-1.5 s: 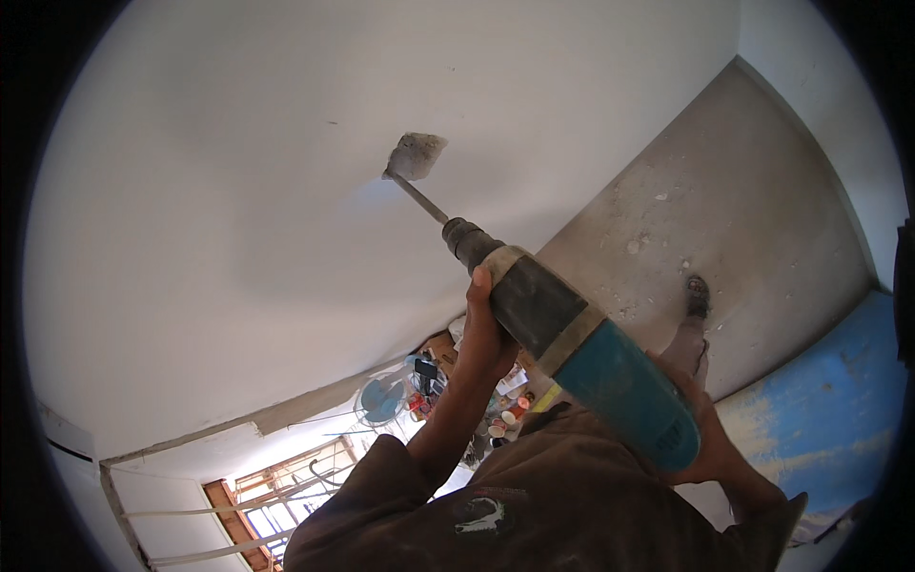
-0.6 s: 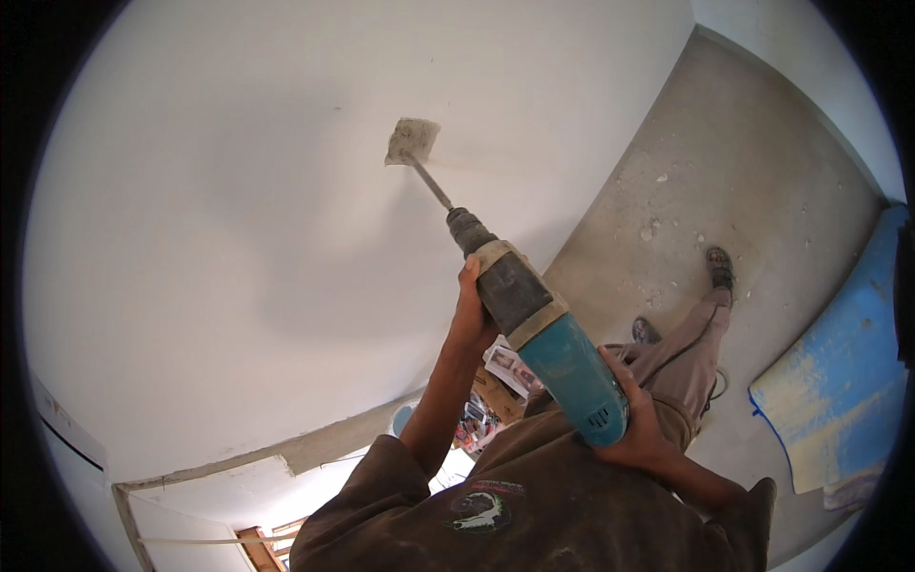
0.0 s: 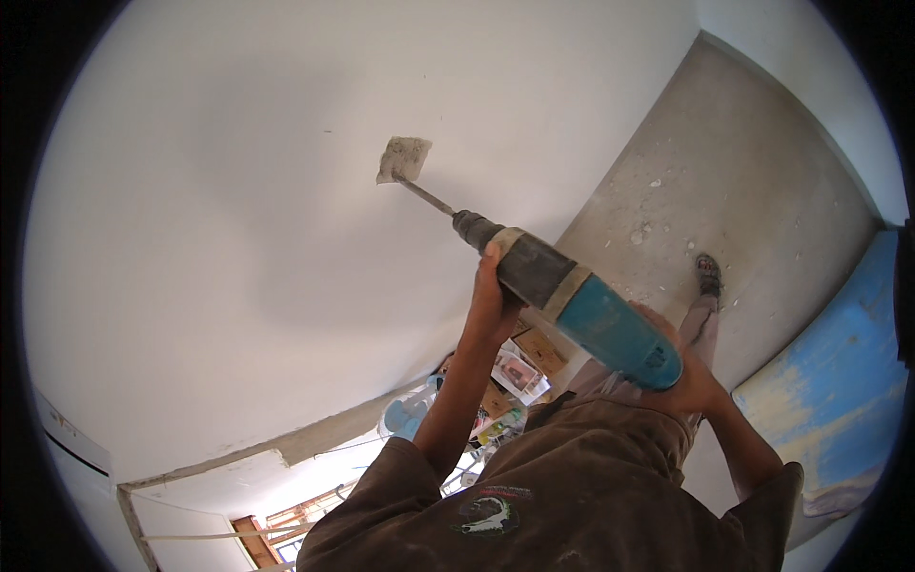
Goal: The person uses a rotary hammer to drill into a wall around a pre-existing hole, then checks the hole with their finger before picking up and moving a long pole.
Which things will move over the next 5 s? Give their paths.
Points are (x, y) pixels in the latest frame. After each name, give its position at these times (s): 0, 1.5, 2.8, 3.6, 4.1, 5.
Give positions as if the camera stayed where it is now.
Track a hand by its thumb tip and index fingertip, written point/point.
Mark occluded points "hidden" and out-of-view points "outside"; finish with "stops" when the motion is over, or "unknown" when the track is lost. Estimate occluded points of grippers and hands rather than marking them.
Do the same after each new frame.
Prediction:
teal and black rotary hammer: (558, 289) (457, 336) (449, 333) (466, 351) (499, 369) (530, 341)
left hand: (489, 242)/(519, 239) (399, 278)/(452, 260) (410, 276)/(454, 269) (419, 286)/(465, 284) (447, 302)/(493, 298) (464, 277)/(511, 272)
right hand: (637, 399)/(638, 307) (497, 440)/(502, 376) (470, 428)/(485, 384) (501, 453)/(519, 398) (531, 467)/(555, 409) (588, 458)/(608, 383)

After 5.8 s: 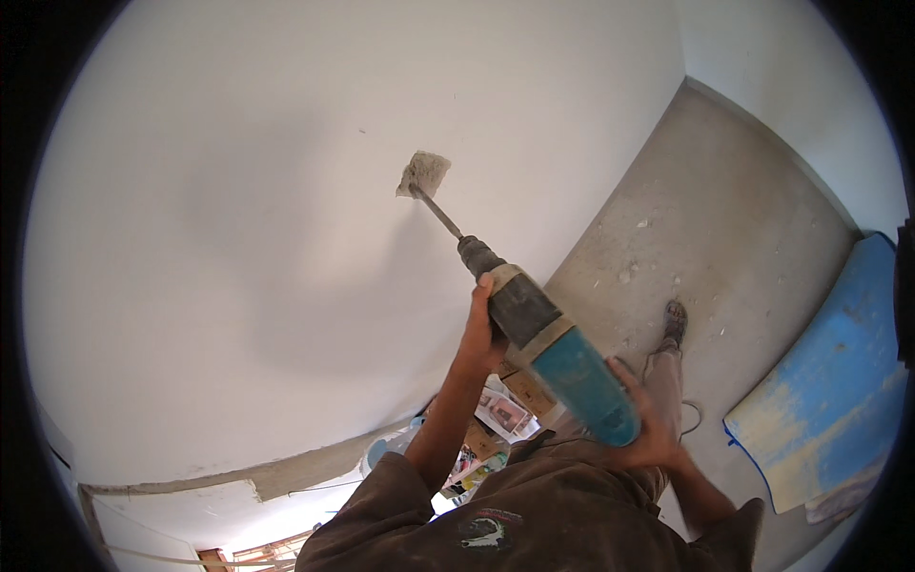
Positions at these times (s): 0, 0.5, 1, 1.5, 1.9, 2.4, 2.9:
teal and black rotary hammer: (540, 332) (606, 216) (587, 201) (552, 170) (589, 256) (581, 253) (574, 259)
left hand: (482, 274)/(515, 275) (525, 190)/(558, 191) (496, 186)/(547, 186) (455, 170)/(508, 161) (531, 220)/(548, 225) (549, 222)/(548, 242) (540, 229)/(530, 253)
right hand: (598, 454)/(611, 361) (729, 302)/(689, 239) (747, 283)/(678, 185) (728, 243)/(632, 132) (676, 346)/(660, 292) (649, 296)/(630, 287) (639, 292)/(620, 289)

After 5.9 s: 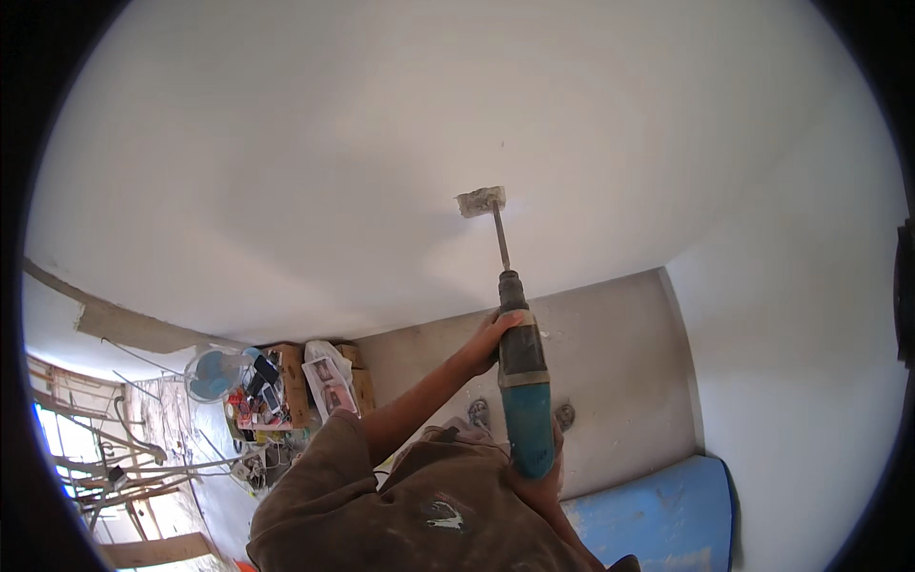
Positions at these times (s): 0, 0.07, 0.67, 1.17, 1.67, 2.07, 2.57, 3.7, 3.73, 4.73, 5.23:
teal and black rotary hammer: (523, 369) (521, 370) (536, 381) (499, 371) (541, 383) (529, 356) (539, 364) (529, 373) (534, 371) (509, 364) (530, 377)
left hand: (517, 316)/(527, 318) (522, 312)/(529, 314) (530, 322)/(537, 323) (498, 310)/(513, 318) (530, 321)/(537, 326) (516, 292)/(531, 301) (524, 300)/(541, 308) (509, 309)/(524, 316) (513, 309)/(527, 316) (489, 300)/(518, 313) (505, 311)/(529, 322)
right hand: (510, 466)/(552, 424) (510, 462)/(550, 422) (518, 476)/(558, 433) (476, 461)/(528, 421) (534, 480)/(567, 433) (529, 460)/(565, 403) (535, 474)/(574, 418) (532, 471)/(571, 422) (535, 470)/(572, 421) (517, 466)/(556, 414) (546, 480)/(579, 422)

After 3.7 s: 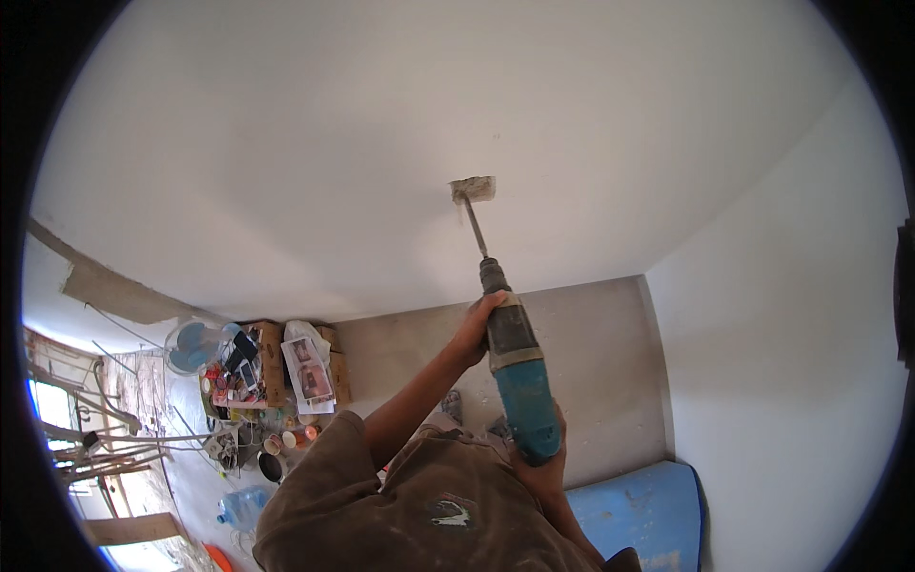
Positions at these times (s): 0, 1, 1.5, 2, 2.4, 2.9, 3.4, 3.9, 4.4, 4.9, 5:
teal and black rotary hammer: (515, 352) (491, 343) (511, 356) (574, 321) (582, 324) (586, 311) (555, 333) (509, 362) (470, 368) (491, 370) (490, 369)
left hand: (498, 291)/(510, 301) (476, 282)/(502, 297) (491, 292)/(512, 306) (540, 260)/(551, 278) (553, 270)/(548, 286) (546, 260)/(549, 274) (518, 277)/(534, 291) (486, 300)/(506, 306) (460, 306)/(483, 314) (489, 311)/(498, 322) (486, 307)/(496, 319)
right hand: (511, 448)/(549, 402) (494, 444)/(533, 395) (522, 458)/(555, 402) (606, 431)/(614, 382) (620, 420)/(617, 383) (634, 400)/(632, 349) (585, 429)/(605, 367) (517, 461)/(549, 407) (456, 453)/(498, 417) (480, 457)/(519, 418) (480, 452)/(519, 412)

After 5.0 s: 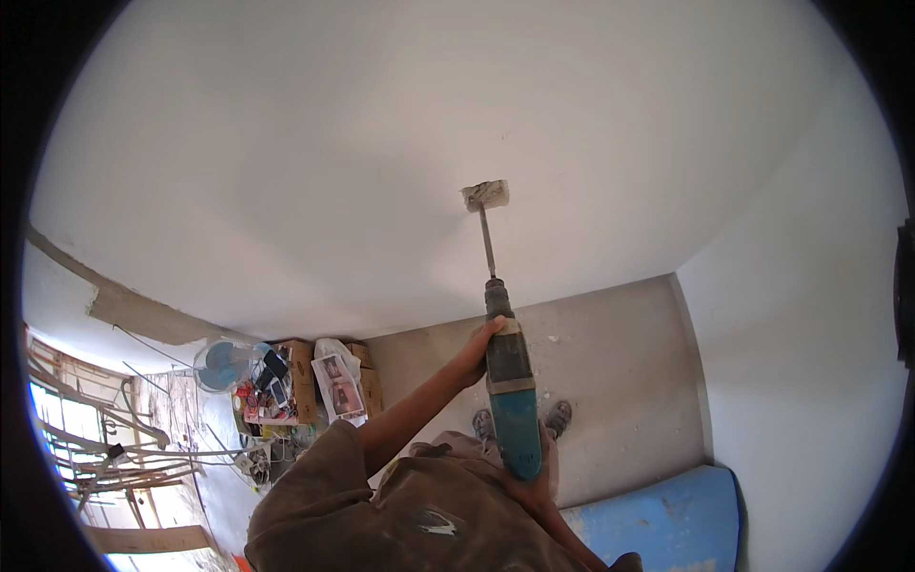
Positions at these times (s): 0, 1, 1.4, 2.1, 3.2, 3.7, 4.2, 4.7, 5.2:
teal and black rotary hammer: (510, 378) (539, 353) (546, 354) (542, 369) (590, 296) (590, 202) (584, 189) (552, 359) (507, 368)
left hand: (503, 314)/(515, 325) (516, 288)/(536, 305) (536, 296)/(536, 306) (529, 310)/(532, 318) (537, 240)/(562, 253) (509, 172)/(557, 180) (483, 171)/(534, 172) (526, 285)/(545, 301) (496, 304)/(508, 316)
right hand: (503, 463)/(542, 421) (550, 463)/(584, 401) (542, 445)/(556, 416) (547, 460)/(566, 418) (652, 394)/(651, 320) (697, 294)/(697, 213) (678, 281)/(653, 173) (554, 465)/(594, 405) (496, 455)/(529, 416)

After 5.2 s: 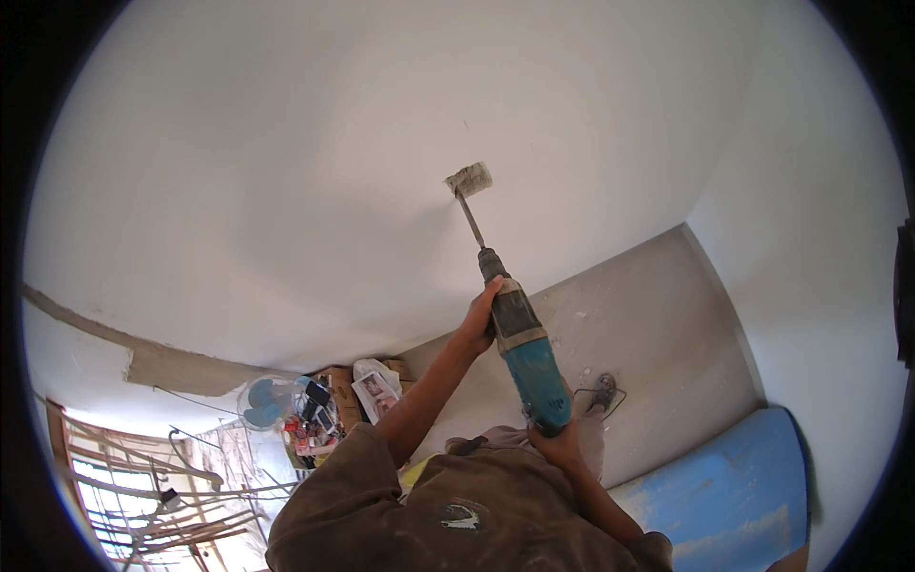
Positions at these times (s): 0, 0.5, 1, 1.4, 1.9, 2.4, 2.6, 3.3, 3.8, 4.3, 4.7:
teal and black rotary hammer: (522, 336) (523, 337) (509, 345) (503, 341) (537, 312) (589, 325) (582, 315) (574, 291) (569, 320) (535, 358) (493, 353)
left hand: (497, 276)/(513, 288) (509, 285)/(506, 294) (500, 294)/(495, 297) (490, 290)/(497, 296) (515, 252)/(528, 262) (555, 267)/(562, 278) (548, 258)/(557, 269) (536, 235)/(551, 247) (531, 255)/(552, 265) (504, 315)/(532, 320) (497, 335)/(525, 339)
right hand: (530, 426)/(555, 381) (528, 416)/(531, 406) (508, 416)/(515, 402) (511, 415)/(539, 376) (555, 401)/(580, 349) (623, 415)/(634, 367) (611, 408)/(627, 356) (605, 388)/(620, 329) (598, 424)/(620, 359) (585, 429)/(583, 380) (554, 373)/(540, 372)

